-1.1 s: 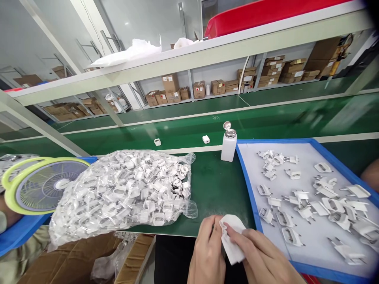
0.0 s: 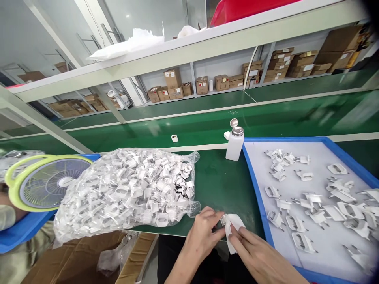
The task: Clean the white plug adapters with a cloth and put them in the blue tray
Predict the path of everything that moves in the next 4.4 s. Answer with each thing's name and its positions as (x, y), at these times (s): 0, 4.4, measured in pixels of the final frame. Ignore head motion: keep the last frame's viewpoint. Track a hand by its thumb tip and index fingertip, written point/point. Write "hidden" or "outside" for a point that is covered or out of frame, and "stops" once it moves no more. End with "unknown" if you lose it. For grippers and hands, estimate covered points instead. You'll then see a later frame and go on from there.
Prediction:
white cleaning cloth: (235, 230) (293, 252)
left hand: (224, 229)/(228, 217) (210, 186)/(212, 178)
right hand: (249, 249)/(226, 231) (306, 245)/(282, 232)

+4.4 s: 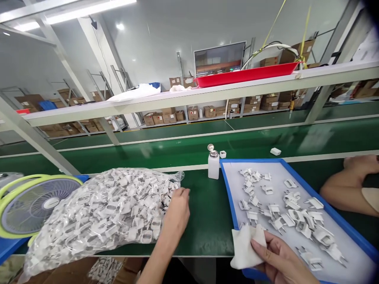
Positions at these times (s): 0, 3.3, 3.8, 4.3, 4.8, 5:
white cleaning cloth: (248, 246) (246, 235) (216, 145) (213, 156) stops
white plug adapter: hidden hidden hidden (176, 192) (204, 220) (205, 226)
left hand: (193, 201)/(195, 194) (184, 218)/(193, 209) (181, 206)/(178, 201) (171, 194)/(177, 197) (201, 229)/(207, 219) (203, 232)/(209, 229)
right hand: (251, 236)/(243, 234) (245, 229)/(244, 236) (219, 153)/(220, 150) (216, 162)/(215, 157) stops

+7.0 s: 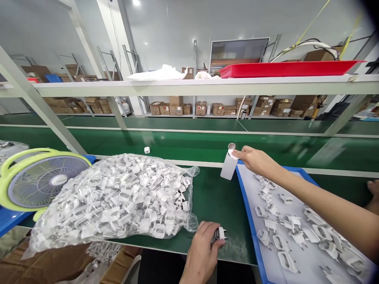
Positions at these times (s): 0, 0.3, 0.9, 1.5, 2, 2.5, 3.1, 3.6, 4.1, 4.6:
white cleaning cloth: (235, 154) (234, 153) (234, 155) (242, 196) (225, 237) (225, 227) (225, 244) (233, 238) (237, 243) (251, 240)
left hand: (219, 241)/(224, 228) (220, 241)/(224, 228) (221, 242)/(225, 231) (220, 241)/(224, 225) (209, 235)/(223, 228) (209, 236)/(222, 231) (209, 235)/(223, 227) (216, 238)/(232, 231) (211, 234)/(228, 226) (229, 236)/(230, 235)
right hand: (240, 158)/(236, 155) (244, 156)/(235, 154) (239, 158)/(235, 156) (247, 194)/(238, 201) (233, 257)/(217, 230) (230, 249)/(227, 220) (229, 265)/(226, 237) (243, 258)/(229, 231) (243, 234)/(232, 239) (250, 247)/(244, 233)

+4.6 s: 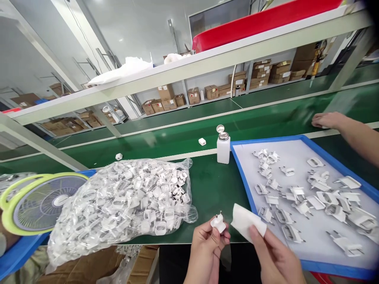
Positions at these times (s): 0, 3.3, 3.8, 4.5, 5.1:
white cleaning cloth: (248, 222) hidden hidden (247, 217) (228, 219)
left hand: (221, 225)/(225, 222) (184, 184)/(187, 181) (195, 179)/(191, 172) (222, 227)/(226, 213) (222, 224)/(226, 213)

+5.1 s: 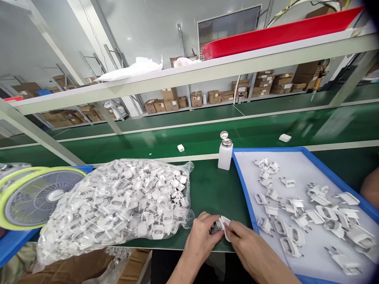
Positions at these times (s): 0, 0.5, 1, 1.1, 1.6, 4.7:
white cleaning cloth: (226, 226) (222, 218) (225, 235) (228, 228) (224, 222) hidden
white plug adapter: (220, 225) (221, 225) (218, 225) (220, 225) (221, 228) (231, 245)
left hand: (220, 232)/(225, 221) (221, 233)/(226, 226) (216, 232)/(224, 217) (217, 232)/(224, 218) (222, 236)/(226, 232) (225, 245)/(239, 260)
right hand: (241, 240)/(223, 235) (229, 221)/(225, 233) (238, 248)/(221, 235) (238, 244)/(221, 228) (228, 227)/(227, 239) unknown

